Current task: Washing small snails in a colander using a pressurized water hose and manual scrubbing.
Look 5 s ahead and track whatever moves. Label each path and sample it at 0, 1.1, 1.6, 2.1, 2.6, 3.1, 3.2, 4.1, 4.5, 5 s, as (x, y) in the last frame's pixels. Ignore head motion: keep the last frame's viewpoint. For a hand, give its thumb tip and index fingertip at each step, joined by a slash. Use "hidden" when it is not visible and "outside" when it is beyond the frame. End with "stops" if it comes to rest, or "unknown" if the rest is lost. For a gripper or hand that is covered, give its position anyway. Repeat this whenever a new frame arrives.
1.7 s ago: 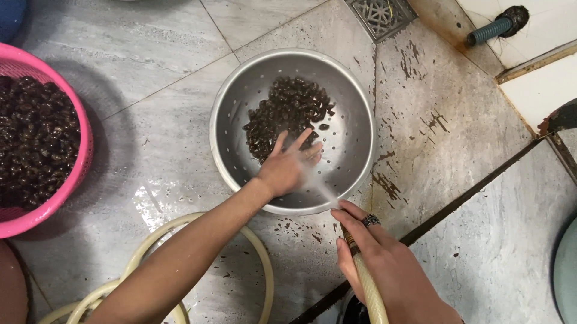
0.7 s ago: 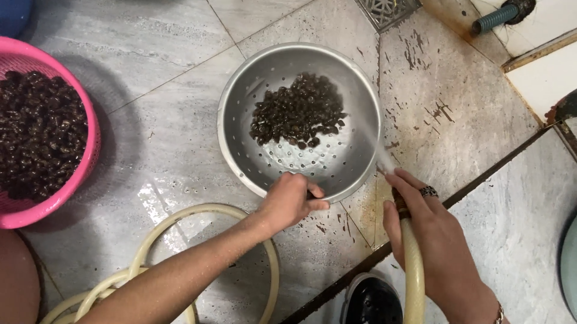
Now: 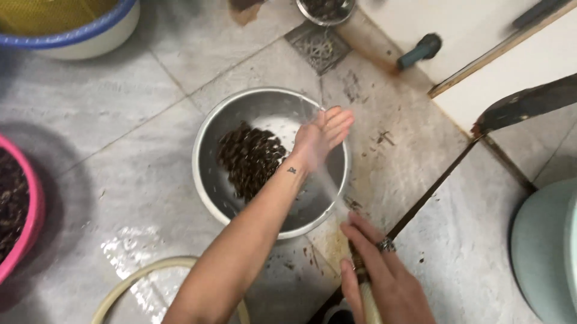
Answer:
steel colander: (271, 162) (271, 162) (271, 162) (271, 162) (271, 162) (263, 145) (259, 158) (237, 199) stops
cream water hose: (366, 290) (369, 290) (370, 290) (332, 281) (342, 271) (323, 269) (330, 268) (332, 287) (337, 290) (331, 303)
small batch of dark snails: (250, 159) (250, 159) (259, 167) (264, 174) (270, 164) (258, 149) (251, 154) (250, 185) (241, 196) (233, 191)
left hand: (321, 110)/(339, 111) (276, 125)/(306, 116) (301, 187)/(293, 145) (298, 204)/(290, 186) (249, 165)/(236, 139) (262, 217)/(258, 217) (255, 222)/(253, 222) (255, 199)/(266, 180) (271, 184)/(268, 153) (261, 187)/(255, 180)
right hand: (345, 262)/(344, 221) (347, 259)/(342, 223) (345, 261)/(340, 228) (304, 255)/(296, 224) (315, 246)/(304, 219) (293, 234)/(285, 212) (300, 231)/(295, 207) (298, 260)/(283, 233) (305, 261)/(291, 231) (305, 287)/(282, 239)

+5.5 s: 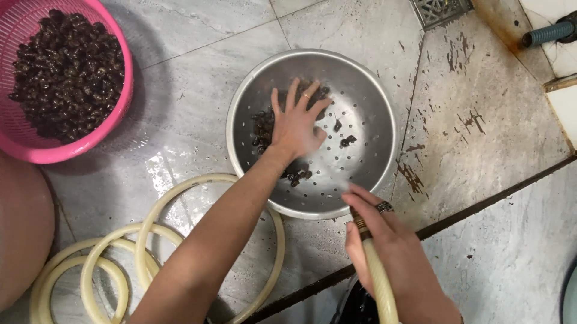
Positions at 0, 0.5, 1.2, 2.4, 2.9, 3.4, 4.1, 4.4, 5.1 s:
cream water hose: (375, 265) (374, 265) (385, 259) (371, 266) (377, 261) (379, 260) (376, 264) (373, 264) (379, 264)
small batch of dark snails: (288, 131) (287, 131) (282, 126) (298, 140) (308, 150) (310, 148) stops
left hand: (323, 131)/(330, 103) (338, 128)/(333, 120) (351, 97)/(351, 99) (346, 197)/(355, 159) (314, 110)/(320, 92) (309, 104)/(299, 100) (308, 110)/(303, 99) (313, 107)/(301, 102) (307, 108)/(314, 97)
right hand: (348, 229)/(344, 197) (350, 234)/(345, 194) (366, 235)/(364, 189) (344, 236)/(339, 201) (359, 245)/(350, 200) (342, 273)/(351, 201) (345, 263)/(349, 204) (352, 257)/(348, 206) (355, 247)/(349, 205)

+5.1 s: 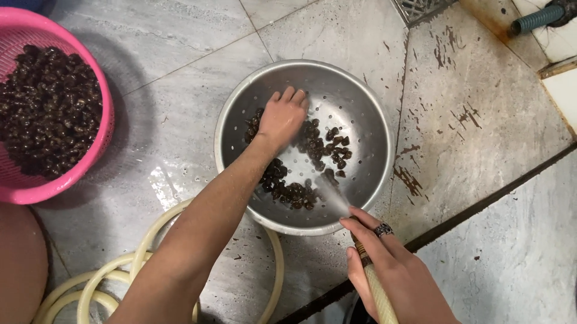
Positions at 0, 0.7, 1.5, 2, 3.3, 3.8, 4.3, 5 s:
steel colander: (304, 148) (304, 148) (304, 148) (304, 148) (304, 148) (304, 148) (302, 122) (287, 73)
cream water hose: (376, 281) (465, 311) (370, 288) (392, 294) (388, 291) (370, 281) (371, 240) (383, 248)
small batch of dark snails: (298, 157) (304, 146) (287, 170) (286, 168) (285, 169) (297, 139) (284, 117) (277, 83)
left hand: (294, 118)/(301, 106) (394, 68)/(404, 55) (350, 187)/(347, 153) (309, 126)/(311, 140) (306, 146)/(312, 120) (293, 157)/(317, 126) (285, 187)/(297, 188) (313, 152)/(305, 155)
right hand: (351, 264)/(341, 219) (445, 274)/(448, 233) (342, 261)/(339, 219) (364, 267)/(356, 222) (355, 256)/(346, 219) (342, 251)/(330, 215) (351, 218)/(340, 184) (356, 207)/(352, 169)

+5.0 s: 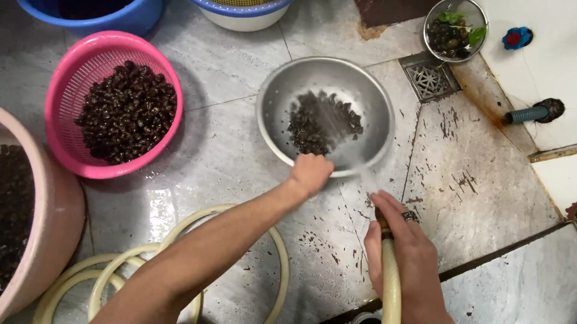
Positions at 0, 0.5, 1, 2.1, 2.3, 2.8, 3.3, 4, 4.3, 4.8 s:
steel colander: (325, 117) (322, 119) (325, 121) (320, 126) (317, 115) (320, 116) (323, 122) (325, 132) (328, 129) (331, 133)
small batch of dark snails: (322, 121) (317, 121) (315, 122) (311, 117) (311, 119) (309, 117) (309, 114) (305, 114) (310, 115) (312, 121)
left hand: (331, 186)/(323, 188) (328, 186)/(321, 188) (323, 187)/(320, 187) (330, 190)/(322, 192) (315, 183)/(311, 182) (310, 175)/(310, 178) (320, 178)/(317, 179) (324, 186)/(321, 187) (323, 182)/(320, 182) (324, 185)/(320, 188)

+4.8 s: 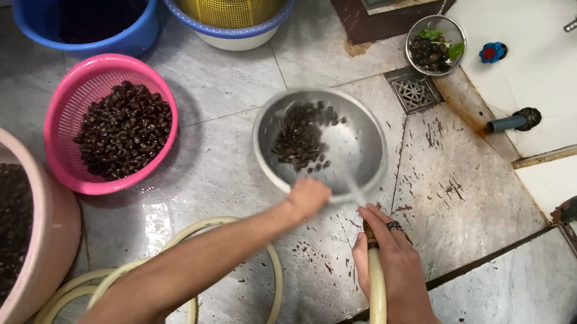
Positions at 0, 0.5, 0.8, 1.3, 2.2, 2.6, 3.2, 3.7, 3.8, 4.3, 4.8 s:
steel colander: (320, 146) (319, 150) (316, 135) (323, 141) (316, 135) (327, 152) (315, 137) (314, 146) (311, 140) (317, 181) (311, 182)
small batch of dark snails: (302, 135) (300, 128) (300, 133) (304, 132) (307, 135) (308, 136) (306, 140) (300, 138) (299, 131) (309, 164) (319, 167)
left hand: (316, 197)/(312, 200) (320, 194)/(320, 198) (313, 189)/(313, 191) (315, 196)/(313, 195) (313, 195)/(309, 198) (321, 202)/(318, 204) (308, 198)/(306, 201) (303, 205)/(305, 202) (309, 203)/(304, 207) (285, 236)/(285, 240) (347, 186)/(333, 150)
right hand: (363, 243)/(360, 208) (366, 244)/(360, 206) (359, 237)/(358, 207) (362, 239)/(358, 208) (367, 238)/(363, 210) (369, 240)/(368, 211) (367, 239)/(362, 208) (362, 238)/(359, 209) (362, 237)/(359, 207) (356, 255)/(352, 212) (355, 252)/(348, 218)

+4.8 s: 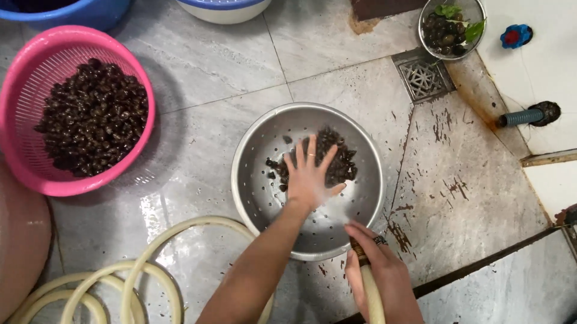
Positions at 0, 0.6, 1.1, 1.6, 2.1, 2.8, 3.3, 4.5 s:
cream water hose: (371, 284) (381, 287) (403, 291) (402, 293) (400, 297) (382, 301) (377, 302) (376, 311)
small batch of dark snails: (317, 162) (312, 166) (303, 168) (297, 169) (295, 173) (298, 172) (300, 173) (306, 170)
left hand: (347, 184)/(333, 143) (356, 198)/(358, 152) (313, 175)/(347, 163) (339, 174)/(336, 165) (329, 184)/(328, 170) (310, 152)/(311, 155) (309, 155)/(313, 141) (322, 159)/(312, 145)
right hand: (353, 261)/(348, 225) (363, 257)/(359, 228) (385, 254)/(383, 230) (384, 255)/(381, 229) (376, 259)/(371, 231) (357, 262)/(351, 233) (349, 265)/(342, 235) (352, 276)/(344, 246)

